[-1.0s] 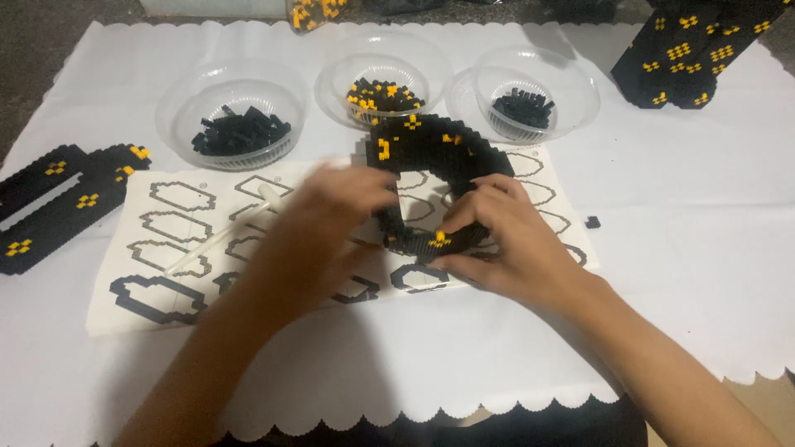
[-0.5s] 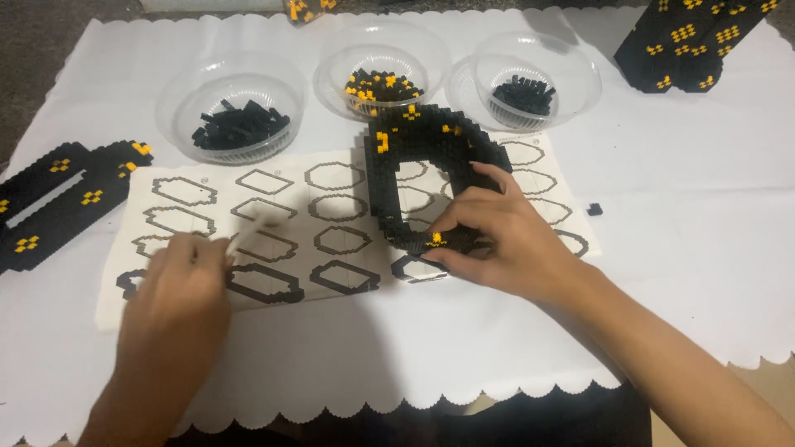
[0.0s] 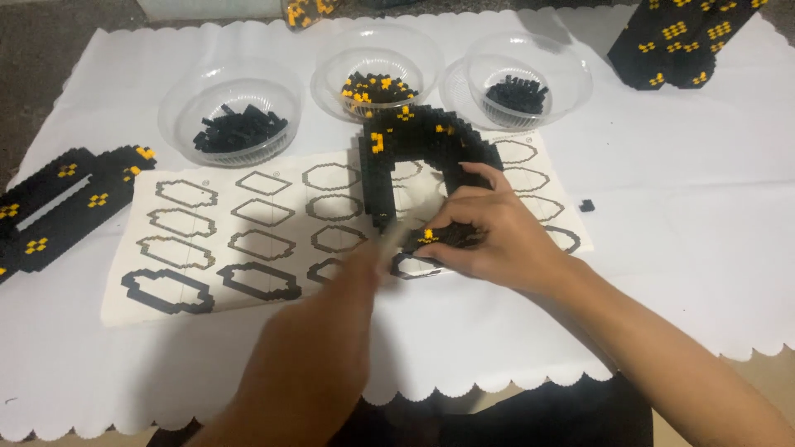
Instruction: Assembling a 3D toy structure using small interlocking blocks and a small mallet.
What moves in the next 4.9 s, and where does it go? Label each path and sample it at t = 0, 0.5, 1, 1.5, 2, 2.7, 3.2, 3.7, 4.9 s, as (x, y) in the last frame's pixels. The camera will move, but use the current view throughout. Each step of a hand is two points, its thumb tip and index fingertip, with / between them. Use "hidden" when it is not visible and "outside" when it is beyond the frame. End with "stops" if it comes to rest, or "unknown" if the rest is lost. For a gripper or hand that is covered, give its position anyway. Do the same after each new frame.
black and yellow block ring: (426, 180) (427, 178) (428, 178) (434, 160) (456, 158) (461, 148) (443, 165) (456, 148) (694, 192)
small white mallet: (388, 247) (403, 250) (399, 245) hidden hidden hidden (208, 244) (208, 244) (123, 255)
left hand: (346, 323)/(387, 251) (364, 310)/(379, 293) (343, 319)/(380, 252) (296, 234)/(276, 184) (433, 144)/(461, 148) (437, 186)/(461, 140) (389, 218)/(395, 162) (378, 180)/(380, 111) (106, 284)/(112, 257)
right hand: (419, 260)/(431, 237) (419, 257)/(434, 234) (419, 265)/(427, 237) (460, 221)/(457, 181) (471, 194)/(466, 144) (471, 192)/(479, 136) (581, 78)/(492, 106) (526, 108)/(492, 118) (782, 187)/(770, 175)

